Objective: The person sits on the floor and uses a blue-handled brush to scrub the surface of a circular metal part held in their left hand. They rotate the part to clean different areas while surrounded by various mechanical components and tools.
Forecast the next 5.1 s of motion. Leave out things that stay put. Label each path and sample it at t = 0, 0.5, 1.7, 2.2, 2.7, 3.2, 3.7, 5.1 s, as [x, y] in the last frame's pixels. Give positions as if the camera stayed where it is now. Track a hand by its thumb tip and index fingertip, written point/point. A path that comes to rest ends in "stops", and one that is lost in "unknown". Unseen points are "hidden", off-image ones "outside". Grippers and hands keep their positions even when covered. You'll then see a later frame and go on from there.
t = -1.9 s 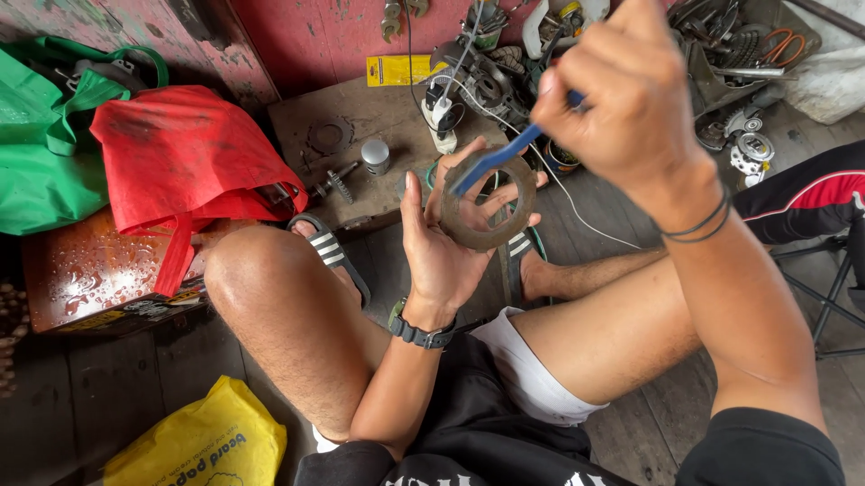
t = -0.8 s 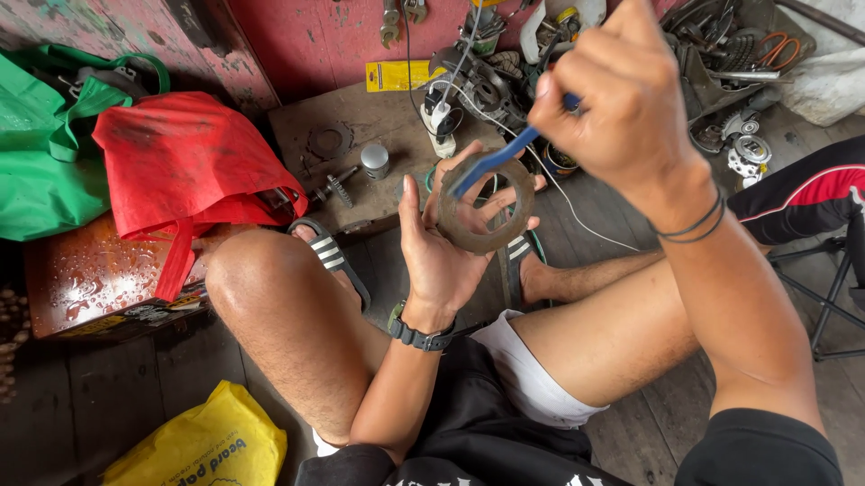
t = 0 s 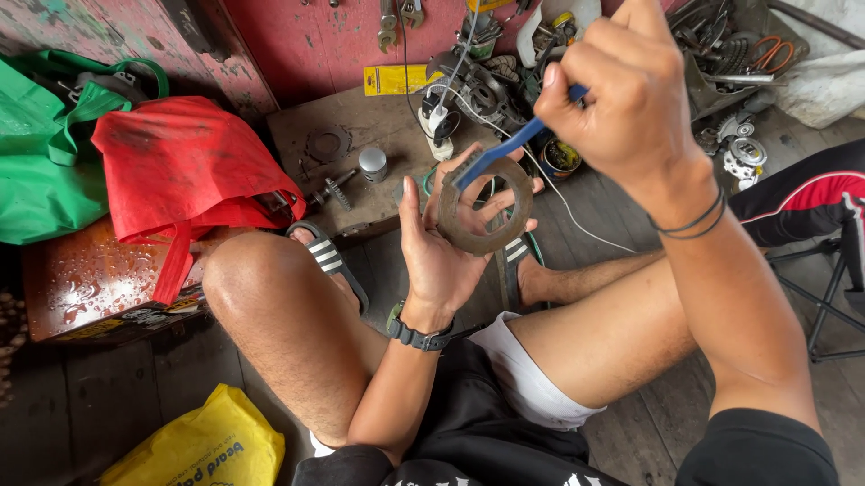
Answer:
blue-handled brush: [508, 147] [486, 184] [501, 159] [492, 173] [490, 181] [507, 157] [494, 180] [506, 161]
right hand: [552, 67]/[576, 92] [514, 107]/[540, 128] [543, 76]/[572, 102] [523, 96]/[552, 122] [520, 100]/[554, 126] [548, 73]/[572, 99] [525, 102]/[553, 126] [543, 82]/[569, 107]

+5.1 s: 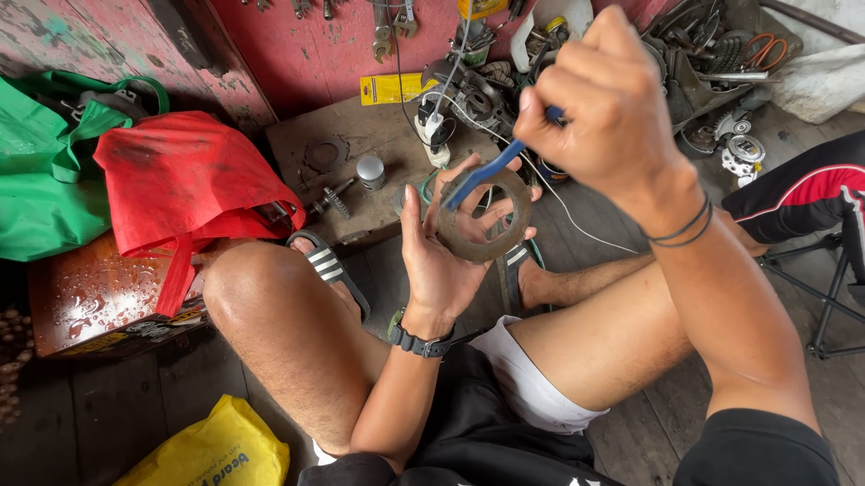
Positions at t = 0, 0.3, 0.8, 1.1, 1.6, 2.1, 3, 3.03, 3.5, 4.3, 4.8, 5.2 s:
blue-handled brush: [496, 166] [497, 158] [492, 172] [502, 152] [480, 191] [489, 177] [492, 170] [486, 180] [480, 200] [496, 170] [487, 179] [483, 190]
right hand: [529, 87]/[555, 111] [533, 79]/[559, 102] [523, 97]/[550, 118] [542, 69]/[561, 93] [508, 116]/[534, 138] [519, 97]/[547, 120] [525, 95]/[549, 116] [517, 105]/[541, 125] [505, 126]/[529, 141] [527, 93]/[553, 112] [519, 103]/[546, 128] [507, 115]/[535, 137]

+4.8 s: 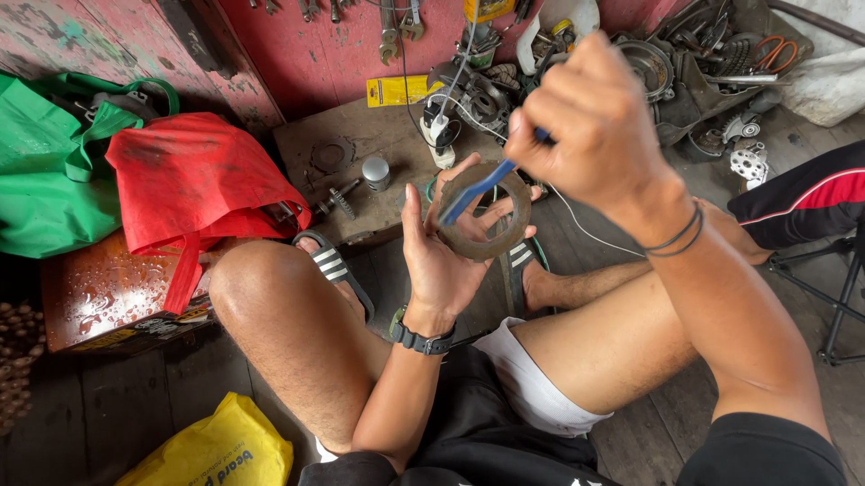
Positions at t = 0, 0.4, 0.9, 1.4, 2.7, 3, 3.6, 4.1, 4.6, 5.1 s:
blue-handled brush: [489, 181] [485, 191] [495, 178] [502, 165] [485, 195] [491, 187] [496, 179] [505, 172] [484, 200] [494, 171]
right hand: [521, 106]/[547, 130] [509, 117]/[537, 139] [521, 99]/[549, 126] [536, 90]/[564, 112] [508, 121]/[531, 138] [514, 112]/[544, 138] [525, 102]/[550, 127] [532, 98]/[558, 121] [507, 126]/[527, 144] [521, 94]/[549, 117]

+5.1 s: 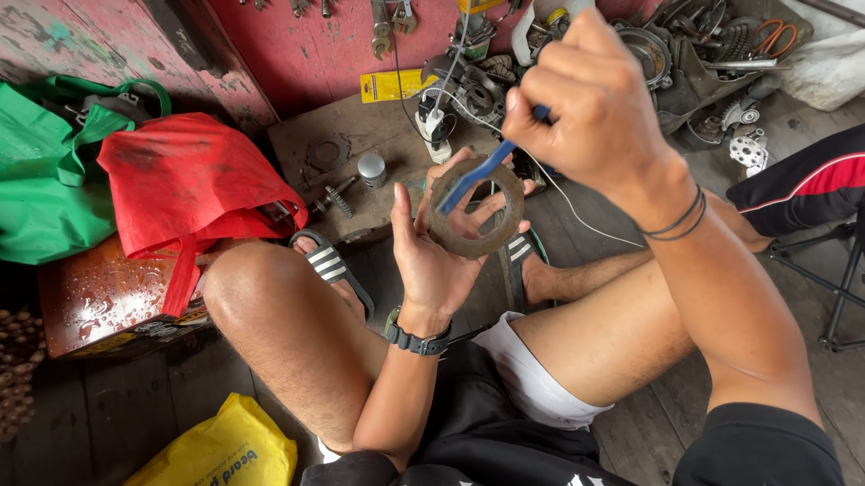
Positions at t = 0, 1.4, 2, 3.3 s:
blue-handled brush: [488, 166] [481, 190] [490, 171] [491, 165]
right hand: [514, 88]/[542, 111] [507, 115]/[533, 136] [518, 93]/[546, 116] [522, 90]/[550, 113]

